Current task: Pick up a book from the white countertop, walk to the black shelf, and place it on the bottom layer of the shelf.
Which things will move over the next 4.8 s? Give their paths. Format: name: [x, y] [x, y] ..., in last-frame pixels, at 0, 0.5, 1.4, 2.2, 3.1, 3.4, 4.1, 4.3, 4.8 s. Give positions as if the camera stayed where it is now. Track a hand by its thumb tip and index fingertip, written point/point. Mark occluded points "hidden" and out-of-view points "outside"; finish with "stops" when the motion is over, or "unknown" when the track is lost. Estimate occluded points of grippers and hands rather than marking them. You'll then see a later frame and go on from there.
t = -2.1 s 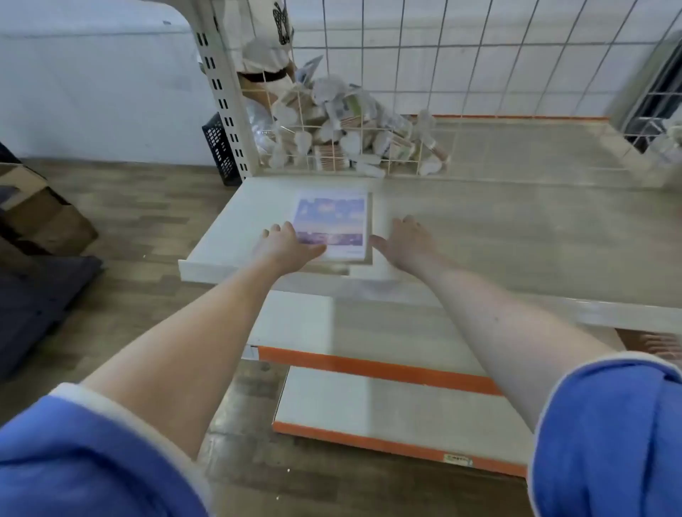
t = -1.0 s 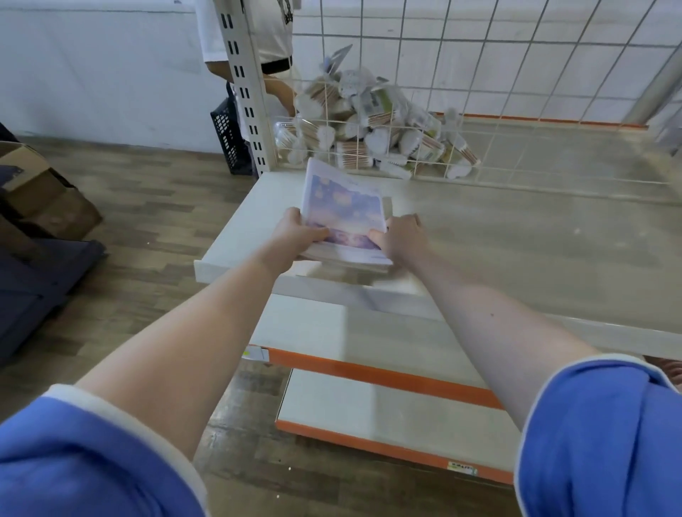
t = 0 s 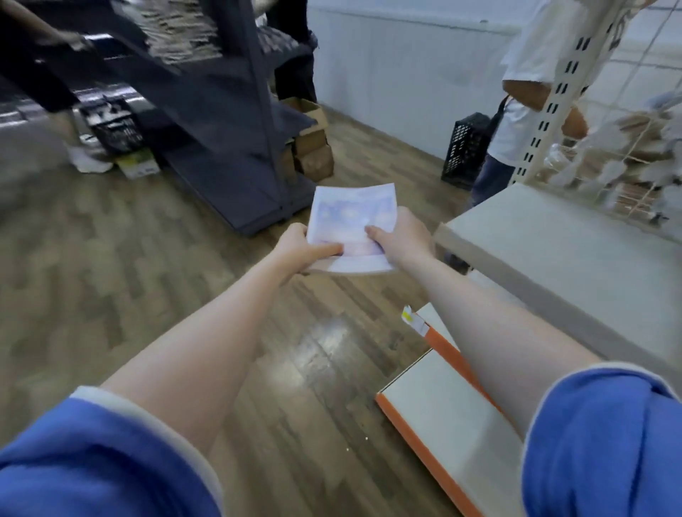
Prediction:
small pastel sky-cover book: [353, 226] [142, 250] [35, 189] [46, 121] [51, 77] [58, 58] [85, 43] [87, 35] [110, 31]
left hand: [344, 244]/[319, 240] [135, 265]/[119, 268] [31, 200]/[15, 206] [43, 128]/[36, 136] [50, 84]/[39, 83] [56, 63]/[50, 65] [83, 48]/[84, 51] [84, 39]/[88, 43] [107, 34]/[111, 36]
right hand: [368, 222]/[390, 217] [164, 248]/[184, 250] [59, 187]/[72, 186] [61, 122]/[71, 121] [66, 82]/[73, 80] [71, 62]/[77, 60] [95, 46]/[96, 46] [96, 39]/[96, 39] [117, 34]/[118, 35]

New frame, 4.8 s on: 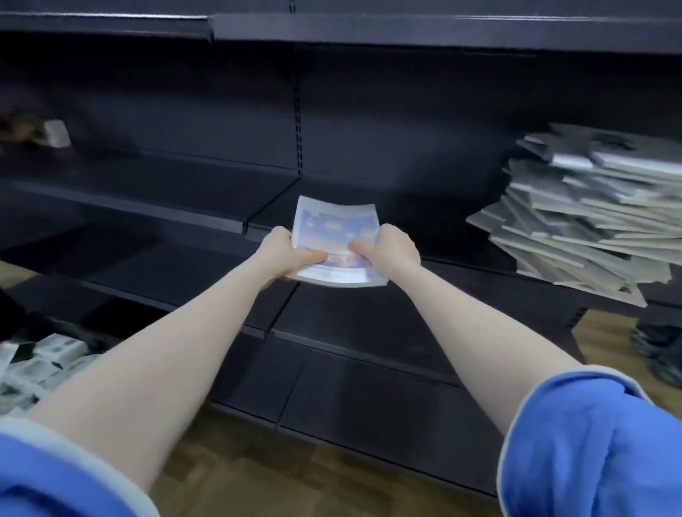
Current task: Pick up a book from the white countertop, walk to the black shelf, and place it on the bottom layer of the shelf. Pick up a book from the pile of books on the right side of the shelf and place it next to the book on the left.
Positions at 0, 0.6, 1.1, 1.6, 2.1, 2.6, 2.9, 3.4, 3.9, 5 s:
small pastel sky-cover book: [336, 241] [321, 188] [306, 199] [310, 200] [316, 194] stops
left hand: [327, 252]/[303, 249] [312, 192]/[299, 192] [296, 204]/[287, 203] [299, 198]/[283, 198] [306, 192]/[289, 193] [301, 190]/[287, 184] [313, 188]/[297, 174] [329, 189]/[314, 170] [326, 202]/[310, 180] [608, 149]/[551, 155]
right hand: [354, 242]/[376, 249] [330, 186]/[347, 190] [313, 197]/[335, 202] [318, 196]/[340, 204] [328, 191]/[347, 196] [332, 191]/[352, 188] [354, 193]/[375, 185] [390, 202]/[411, 190] [411, 202]/[433, 199] outside

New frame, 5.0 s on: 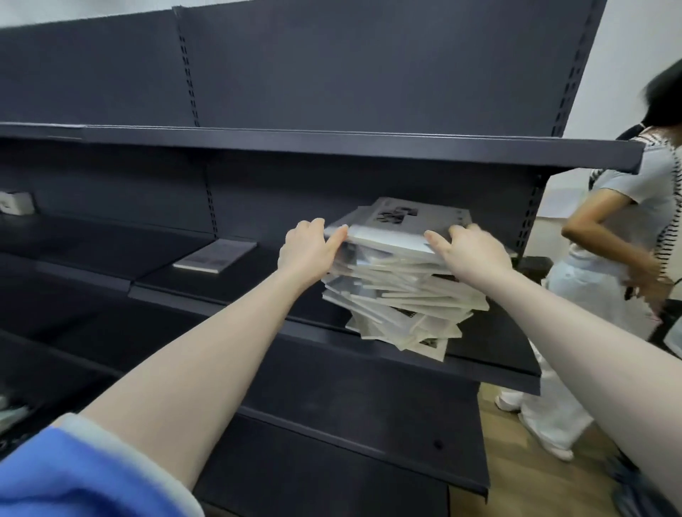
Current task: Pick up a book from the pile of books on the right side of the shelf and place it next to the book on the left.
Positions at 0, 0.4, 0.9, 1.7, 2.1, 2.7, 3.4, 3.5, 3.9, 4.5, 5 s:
white book with photo collage and lettering: [409, 222] [414, 225] [405, 229] [349, 226] [268, 235] [265, 275] [284, 285] [284, 282] stops
left hand: [342, 224]/[322, 228] [372, 229]/[349, 247] [357, 241]/[347, 233] [307, 241]/[308, 245] [198, 248]/[207, 250] [209, 281]/[209, 278] [245, 285]/[239, 284] [244, 281]/[237, 282] [241, 272]/[233, 273] [239, 267]/[230, 267] [222, 262]/[209, 247]
right hand: [429, 227]/[451, 234] [448, 241]/[465, 266] [443, 241]/[463, 252] [382, 242]/[395, 247] [269, 254]/[283, 256] [260, 285]/[273, 278] [282, 289]/[295, 282] [280, 286]/[295, 283] [281, 279]/[301, 288] [277, 275]/[299, 274] [266, 258]/[286, 242]

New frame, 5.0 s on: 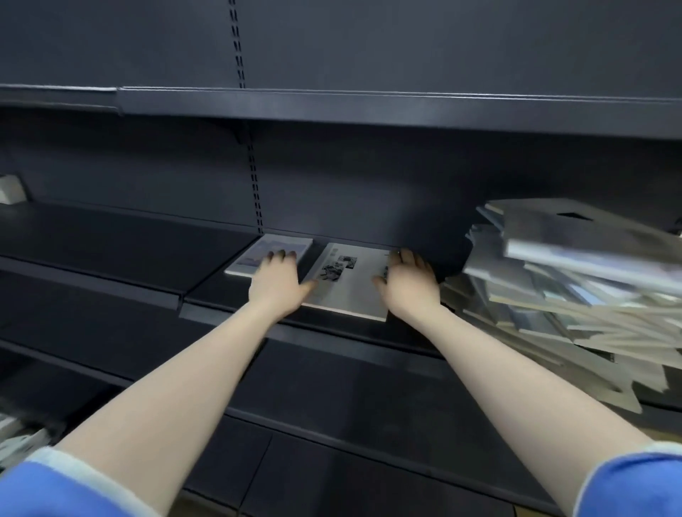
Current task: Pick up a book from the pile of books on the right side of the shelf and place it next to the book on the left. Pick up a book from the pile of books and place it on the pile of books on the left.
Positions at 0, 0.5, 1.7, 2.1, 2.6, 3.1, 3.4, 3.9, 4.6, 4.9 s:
small pastel sky-cover book: [594, 244] [594, 244] [546, 247] [543, 252] [530, 260] [536, 255] [517, 248] [396, 267] [298, 288] [292, 268]
left hand: [315, 278]/[290, 256] [318, 274]/[289, 251] [551, 240]/[513, 260] [545, 249]/[503, 248] [519, 245]/[460, 249] [557, 253]/[549, 238] [524, 242]/[512, 217] [384, 260]/[386, 240] [281, 289]/[275, 270] [279, 262]/[259, 243]
right hand: [375, 272]/[394, 249] [400, 260]/[428, 241] [646, 243]/[623, 245] [648, 259]/[652, 251] [630, 263]/[681, 266] [619, 261]/[651, 264] [605, 259]/[596, 242] [437, 279]/[452, 244] [319, 288]/[336, 267] [307, 268]/[312, 261]

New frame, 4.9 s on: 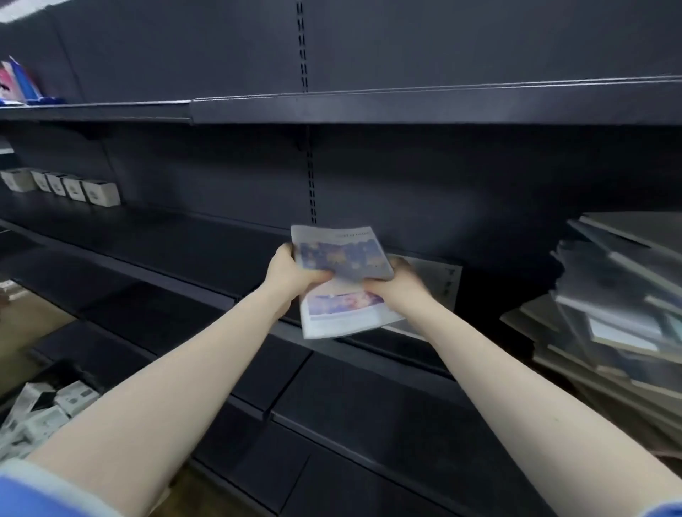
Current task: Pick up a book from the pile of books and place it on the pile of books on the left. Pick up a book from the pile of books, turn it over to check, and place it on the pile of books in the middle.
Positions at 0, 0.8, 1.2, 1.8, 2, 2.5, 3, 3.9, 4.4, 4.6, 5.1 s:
small pastel sky-cover book: [344, 279] [329, 266] [326, 263] [325, 263] [325, 262] [330, 259] stops
left hand: [331, 273]/[312, 252] [322, 262]/[317, 245] [321, 258]/[317, 245] [317, 254]/[318, 245] [315, 254]/[316, 251] [318, 245]/[312, 229] [348, 256]/[337, 222] [345, 276]/[326, 257] [452, 251]/[412, 234] [545, 255]/[490, 247] outside/[643, 265]
right hand: [361, 282]/[366, 273] [341, 271]/[356, 269] [334, 269]/[348, 274] [329, 266]/[347, 276] [332, 266]/[352, 274] [365, 250]/[387, 243] [418, 262]/[437, 245] [459, 260]/[489, 245] [638, 239]/[660, 231] outside outside

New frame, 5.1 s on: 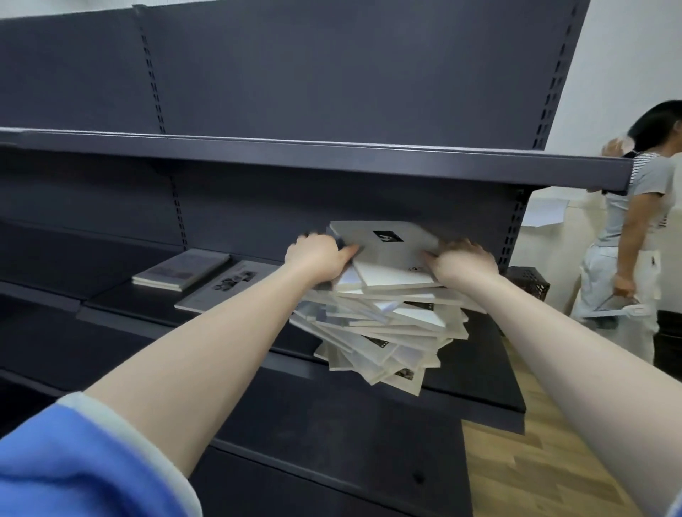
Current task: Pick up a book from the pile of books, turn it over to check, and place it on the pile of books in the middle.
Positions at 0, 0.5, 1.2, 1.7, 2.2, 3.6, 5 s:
white book with small black picture: [390, 253] [392, 251] [367, 251] [291, 250] [201, 282] [182, 341] [194, 284]
left hand: [358, 242]/[329, 249] [370, 241]/[347, 269] [336, 246]/[326, 249] [226, 251]/[234, 233] [118, 285]/[132, 258] [122, 282]/[126, 277] [87, 229]/[114, 245]
right hand: [421, 247]/[441, 244] [417, 246]/[457, 262] [403, 244]/[437, 241] [303, 244]/[328, 244] [186, 295]/[201, 285] [193, 321]/[188, 300] [205, 302]/[205, 294]

